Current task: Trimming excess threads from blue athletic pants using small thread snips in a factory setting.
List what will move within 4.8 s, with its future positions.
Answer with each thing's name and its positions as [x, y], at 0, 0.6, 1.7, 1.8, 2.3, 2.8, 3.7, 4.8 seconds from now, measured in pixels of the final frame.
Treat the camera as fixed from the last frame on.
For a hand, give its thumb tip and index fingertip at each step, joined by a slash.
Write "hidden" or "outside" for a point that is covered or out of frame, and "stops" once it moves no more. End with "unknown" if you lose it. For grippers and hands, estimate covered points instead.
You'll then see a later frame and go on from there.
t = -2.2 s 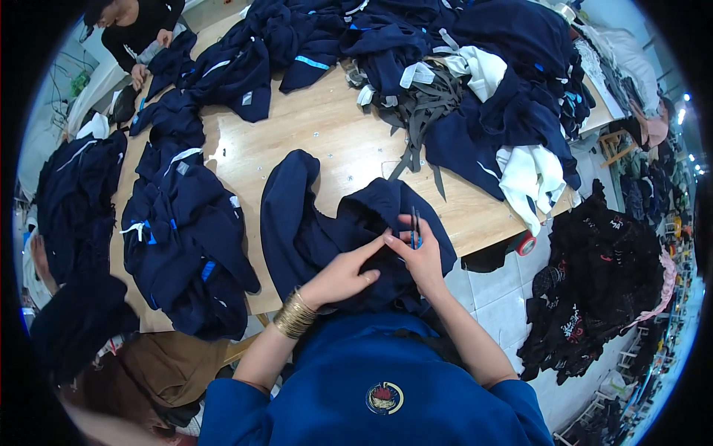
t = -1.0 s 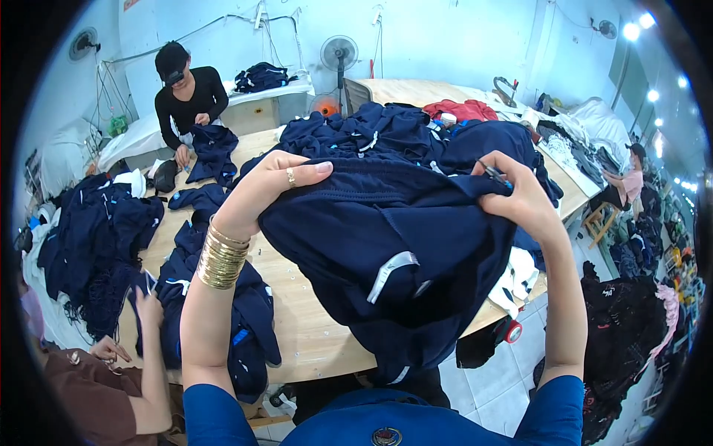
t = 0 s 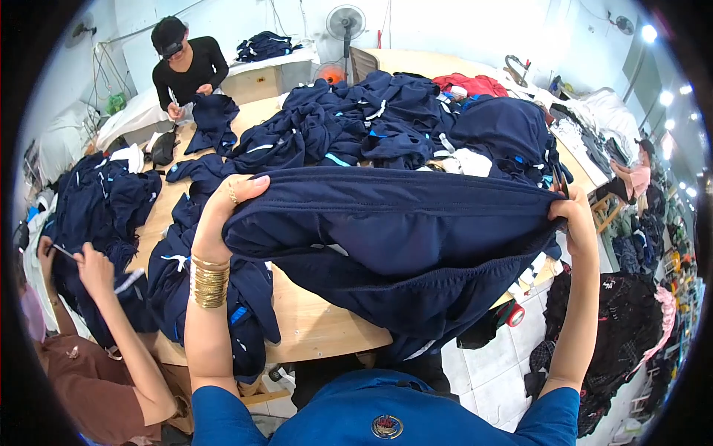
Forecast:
navy athletic shorts with white trim: [396, 240] [401, 239] [325, 305] [321, 308] [324, 312] [355, 310] [354, 316] [355, 317]
blue thread snips: [559, 182] [556, 182] [463, 208] [439, 210] [384, 235] [436, 223] [417, 250] [427, 261]
left hand: [256, 183]/[264, 180] [245, 184]/[255, 180] [213, 300]/[218, 313] [208, 304]/[213, 315] [241, 310]/[236, 320] [316, 300]/[324, 300] [343, 335]/[344, 306] [376, 358]/[359, 304]
right hand: [550, 209]/[548, 198] [549, 208]/[544, 195] [457, 235]/[452, 220] [438, 237]/[434, 224] [383, 253]/[388, 252] [424, 245]/[422, 240] [419, 251]/[422, 232] [378, 294]/[369, 305]

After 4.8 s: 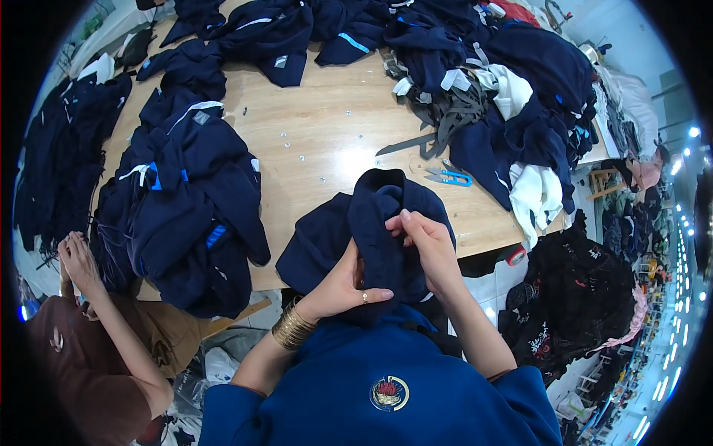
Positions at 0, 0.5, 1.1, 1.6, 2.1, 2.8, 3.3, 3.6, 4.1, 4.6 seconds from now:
navy athletic shorts with white trim: [370, 240] [371, 241] [383, 241] [381, 246] [383, 249] [394, 246] [397, 245] [400, 243] [397, 242] [380, 250]
white fabric strip: [455, 80] [455, 80] [455, 80] [455, 80] [455, 80] [455, 80] [455, 80] [449, 79] [392, 126] [395, 179]
left hand: [393, 297]/[373, 221] [393, 308]/[377, 224] [359, 300]/[362, 243] [409, 285]/[402, 203] [396, 262]/[393, 237] [381, 262]/[381, 240] [346, 230]/[348, 228] [337, 225]/[341, 232] [368, 206]/[380, 197] [388, 218]/[392, 180]
right hand: [404, 214]/[388, 226] [404, 220]/[395, 236] [403, 237]/[404, 237] [409, 243]/[407, 244] [423, 231]/[422, 223] [373, 251]/[367, 227] [467, 104]/[465, 99] [459, 86]/[462, 81] [406, 127]/[401, 128] [393, 220]/[380, 205]

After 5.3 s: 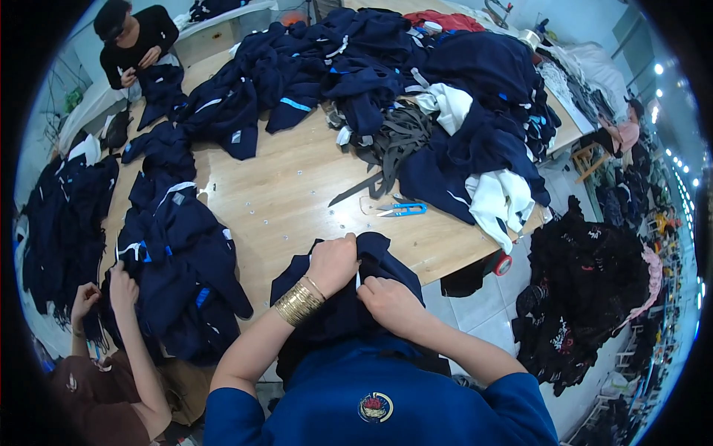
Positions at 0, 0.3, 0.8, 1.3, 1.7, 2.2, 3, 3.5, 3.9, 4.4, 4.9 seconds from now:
navy athletic shorts with white trim: [351, 290] [352, 307] [354, 297] [349, 298] [361, 306] [357, 309] [354, 315] [346, 316] [356, 316] [360, 290] [359, 308]
white fabric strip: [359, 280] hidden hidden hidden [348, 273] [322, 277] [331, 293] [326, 290] [338, 296] [330, 284] [310, 282]
left hand: [355, 260]/[349, 248] [363, 271]/[366, 249] [354, 263]/[363, 253] [335, 249]/[328, 244] [340, 267]/[342, 272] [328, 281]/[333, 280] [327, 293]/[323, 282] [310, 282]/[316, 290] [327, 296]/[327, 302] [317, 279]/[326, 284] [320, 301]/[324, 298]
right hand: [368, 298]/[367, 293] [372, 274]/[372, 266] [353, 280]/[356, 272] [337, 273]/[341, 267] [343, 270]/[347, 273] [331, 275]/[334, 277] [336, 295]/[337, 285] [336, 297]/[341, 285] [350, 297]/[355, 287] [348, 318]/[347, 310] [315, 294]/[327, 290]

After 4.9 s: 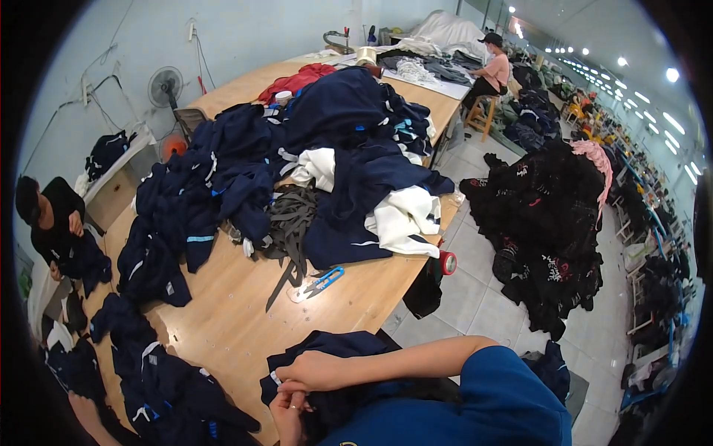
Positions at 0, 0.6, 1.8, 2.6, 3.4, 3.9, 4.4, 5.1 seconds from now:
navy athletic shorts with white trim: [329, 379] [326, 381] [328, 383] [328, 392] [323, 376] [314, 55] [360, 177] [360, 177]
white fabric strip: [277, 379] [285, 399] [295, 388] [313, 396] [341, 307] outside hidden hidden
left hand: [295, 389]/[299, 385] [282, 403]/[289, 408] [286, 395]/[289, 384] [301, 404]/[301, 412] [240, 361]/[240, 356] [259, 365]/[251, 355] stops
right hand: [284, 386]/[294, 379] [298, 405]/[298, 398] [301, 384]/[297, 378] [317, 383]/[321, 372] [347, 341]/[303, 320] outside [379, 170]/[377, 160] [328, 289]/[323, 281]

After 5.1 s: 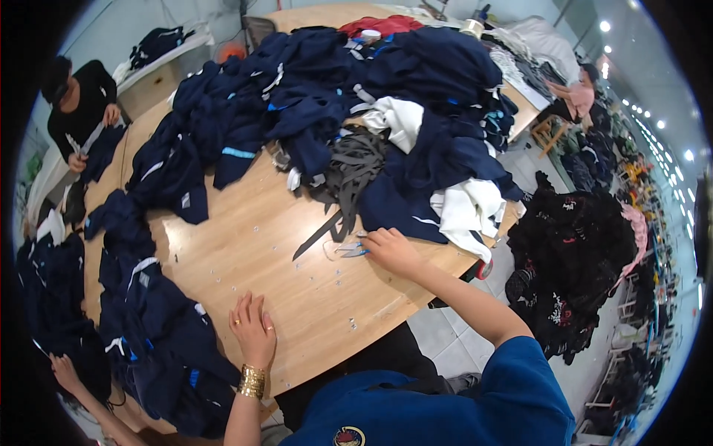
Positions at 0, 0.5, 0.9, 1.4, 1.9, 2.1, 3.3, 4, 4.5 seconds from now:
blue thread snips: [356, 250] [356, 250] [356, 250] [356, 250] [356, 250] [356, 250] [367, 249] [336, 257] [340, 255]
left hand: [266, 316]/[261, 299] [267, 314]/[260, 291] [272, 312]/[264, 287] [274, 312]/[264, 287] [270, 319]/[262, 293] [266, 320]/[259, 295] [271, 311]/[261, 289] [207, 206]/[187, 181] [114, 183]/[109, 186]
right hand: [370, 254]/[367, 244] [478, 109]/[487, 106] [487, 112]/[487, 106] [481, 99]/[485, 99] [470, 107]/[481, 101] [468, 109]/[480, 103] [379, 260]/[376, 244] [338, 259]/[339, 255] [346, 253]/[347, 251]

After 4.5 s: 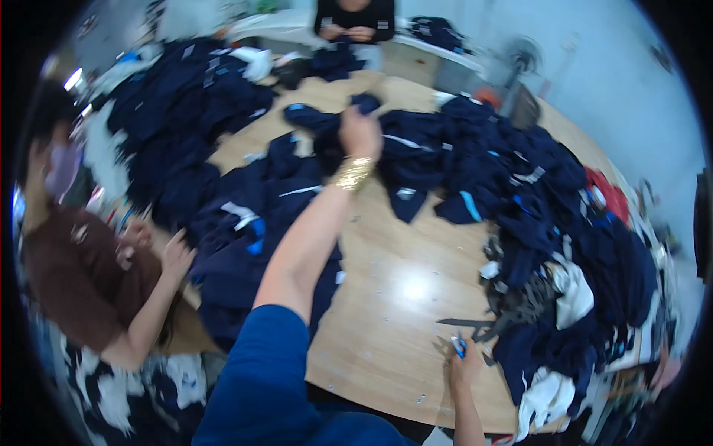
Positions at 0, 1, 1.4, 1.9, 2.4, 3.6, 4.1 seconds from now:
blue thread snips: [458, 346] [516, 381] [502, 427] [457, 432] [460, 422] [507, 439] [513, 403]
navy athletic shorts with blue stripes: [332, 128] [397, 376] [418, 370] [403, 352] [406, 351] [409, 367] [410, 365]
left hand: [371, 115]/[360, 109] [345, 320]/[351, 296] [325, 300]/[344, 280] [376, 423]/[392, 414] [382, 396]/[385, 393] [380, 342]/[380, 336] [402, 325]/[399, 319]
right hand: [460, 347]/[462, 347] [504, 376]/[506, 377] [503, 422]/[508, 415] [449, 430]/[461, 420] [447, 422]/[458, 416] [493, 433]/[496, 427] [505, 400]/[508, 397]

